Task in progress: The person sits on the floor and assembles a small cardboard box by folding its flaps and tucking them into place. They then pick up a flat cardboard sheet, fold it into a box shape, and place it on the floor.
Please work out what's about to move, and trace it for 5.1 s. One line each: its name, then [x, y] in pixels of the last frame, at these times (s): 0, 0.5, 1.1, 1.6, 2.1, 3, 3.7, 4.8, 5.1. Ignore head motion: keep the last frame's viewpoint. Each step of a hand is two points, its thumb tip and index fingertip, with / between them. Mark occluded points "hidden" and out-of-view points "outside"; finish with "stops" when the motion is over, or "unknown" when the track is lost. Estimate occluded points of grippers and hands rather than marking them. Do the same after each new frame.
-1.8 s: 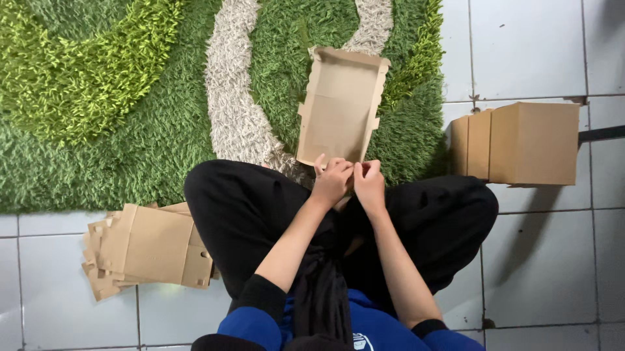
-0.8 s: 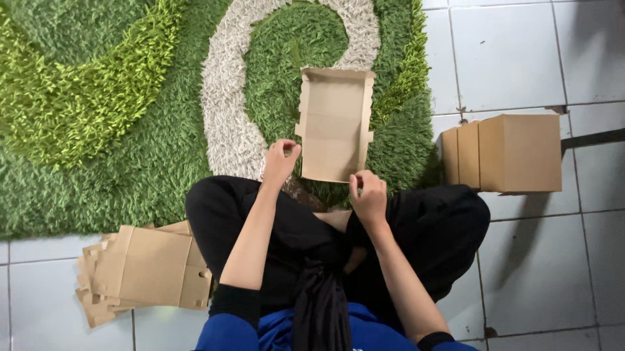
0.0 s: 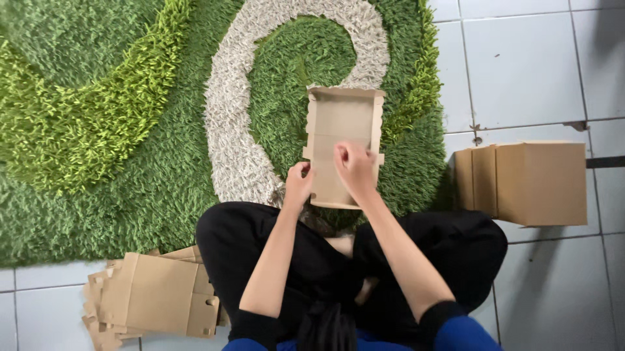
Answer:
small brown cardboard box with scalloped lid: [343, 145] [347, 147] [347, 155] [347, 162] stops
left hand: [318, 169]/[314, 165] [318, 170]/[315, 167] [316, 168]/[314, 167] [316, 170]/[312, 171] [316, 169]/[312, 169] [315, 170]/[314, 170] [312, 174]/[313, 168] [307, 173]/[310, 169] [309, 179]/[311, 175]
right hand: [334, 151]/[336, 149] [313, 137]/[317, 135] [325, 161]/[325, 159] [323, 170]/[322, 167] [321, 167]/[322, 165] [318, 170]/[320, 165] [317, 170]/[322, 173] [404, 171]/[405, 165] [388, 172]/[391, 165]

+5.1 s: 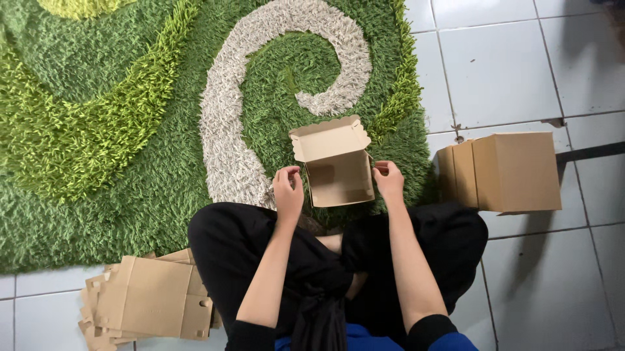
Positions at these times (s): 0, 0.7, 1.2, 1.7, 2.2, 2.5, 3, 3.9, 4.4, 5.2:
small brown cardboard box with scalloped lid: [334, 163] [325, 162] [318, 163] [317, 165] [316, 163] [321, 163] [324, 162] stops
left hand: [295, 175]/[297, 172] [359, 195]/[351, 170] [348, 203]/[354, 182] [350, 202]/[358, 188] [349, 199]/[354, 181] [345, 216]/[342, 201] [359, 215]/[353, 197] [350, 167]/[348, 165] [352, 170]/[350, 168] [351, 168]/[346, 171]
right hand: [373, 171]/[376, 164] [355, 180]/[356, 176] [358, 173]/[358, 172] [360, 171]/[361, 168] [355, 173]/[357, 170] [367, 166]/[367, 165] [357, 175]/[359, 174] [354, 164]/[357, 168] stops

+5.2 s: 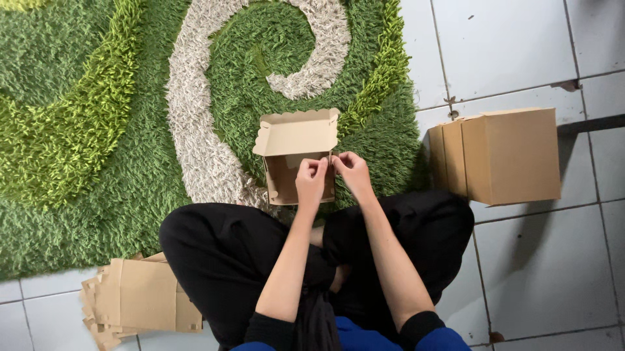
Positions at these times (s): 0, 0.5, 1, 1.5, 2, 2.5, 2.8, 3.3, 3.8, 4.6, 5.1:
small brown cardboard box with scalloped lid: [298, 157] [302, 155] [301, 156] [303, 156] [311, 139] [306, 148] [301, 149] [295, 138] [294, 138] [299, 139] [307, 142]
left hand: [325, 161]/[322, 164] [332, 157]/[327, 158] [327, 160]/[322, 161] [270, 181]/[254, 171] [278, 176]/[271, 167] [284, 187]/[278, 175] [278, 188]/[270, 167] [276, 177]/[270, 164] [274, 183]/[270, 166] [267, 176]/[265, 161] [275, 176]/[274, 164]
right hand: [332, 159]/[334, 160] [335, 157]/[336, 156] [328, 157]/[338, 169] [333, 158]/[338, 168] [355, 143]/[356, 150] [338, 150]/[339, 145] [337, 151]/[338, 144] [327, 162]/[328, 151] [332, 165]/[337, 169] [333, 147]/[337, 150] [339, 140]/[341, 137]

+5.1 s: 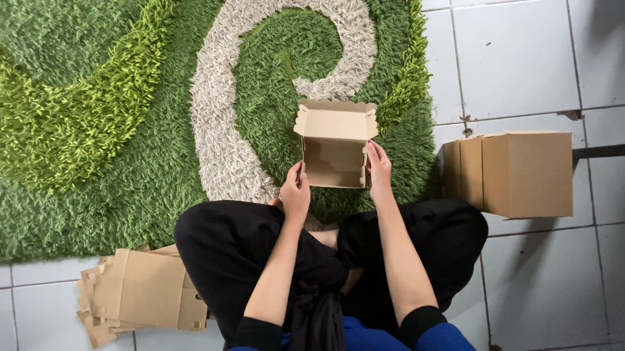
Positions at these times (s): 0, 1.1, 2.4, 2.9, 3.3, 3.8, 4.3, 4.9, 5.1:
small brown cardboard box with scalloped lid: [335, 143] [343, 140] [334, 166] [329, 162] [333, 167] [337, 165] stops
left hand: [301, 175]/[300, 163] [303, 181]/[307, 155] [299, 176]/[296, 175] [314, 197]/[301, 192] [325, 207]/[323, 206] [329, 211]/[329, 205] [327, 209]/[327, 208] stops
right hand: [368, 144]/[367, 141] [371, 143]/[374, 137] [367, 199]/[368, 186] [357, 207]/[349, 201] [339, 208]/[338, 196] [333, 207]/[339, 194] [336, 203]/[340, 198] stops

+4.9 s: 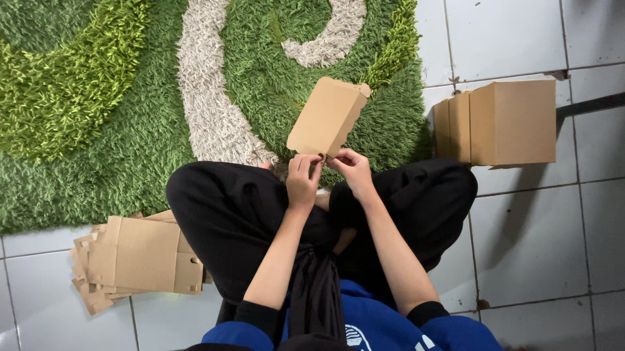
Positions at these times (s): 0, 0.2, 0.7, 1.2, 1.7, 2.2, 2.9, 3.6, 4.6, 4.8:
left hand: [320, 161]/[319, 160] [320, 163]/[318, 163] [318, 161]/[317, 161] [320, 159]/[319, 161] [322, 159]/[321, 159] [324, 161]/[329, 153] [322, 165]/[334, 144] stops
right hand: [326, 161]/[329, 155] [326, 162]/[329, 156] [325, 164]/[329, 160] [326, 163]/[329, 159] [325, 159]/[327, 155] [332, 153]/[337, 148] [336, 149]/[338, 144] [334, 152]/[339, 143] [332, 152]/[333, 148] [343, 146]/[338, 149]

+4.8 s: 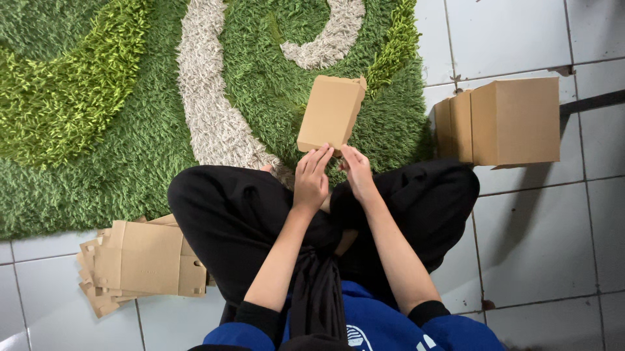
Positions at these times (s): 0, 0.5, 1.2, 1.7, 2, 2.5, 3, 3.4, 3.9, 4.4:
left hand: [320, 170]/[332, 149] [322, 172]/[336, 153] [325, 175]/[339, 152] [309, 166]/[305, 146] [310, 165]/[304, 153] [316, 165]/[311, 157] [307, 150]/[300, 127] [306, 133]/[314, 131] [290, 144]/[277, 125] [327, 158]/[321, 152]
right hand: [343, 147]/[339, 151] [341, 148]/[341, 153] [345, 145]/[350, 146] [356, 144]/[365, 140] [338, 156]/[341, 139] [338, 160]/[340, 146] [335, 153]/[339, 143] [338, 144]/[341, 140] [331, 155]/[335, 139] [358, 152]/[365, 139]

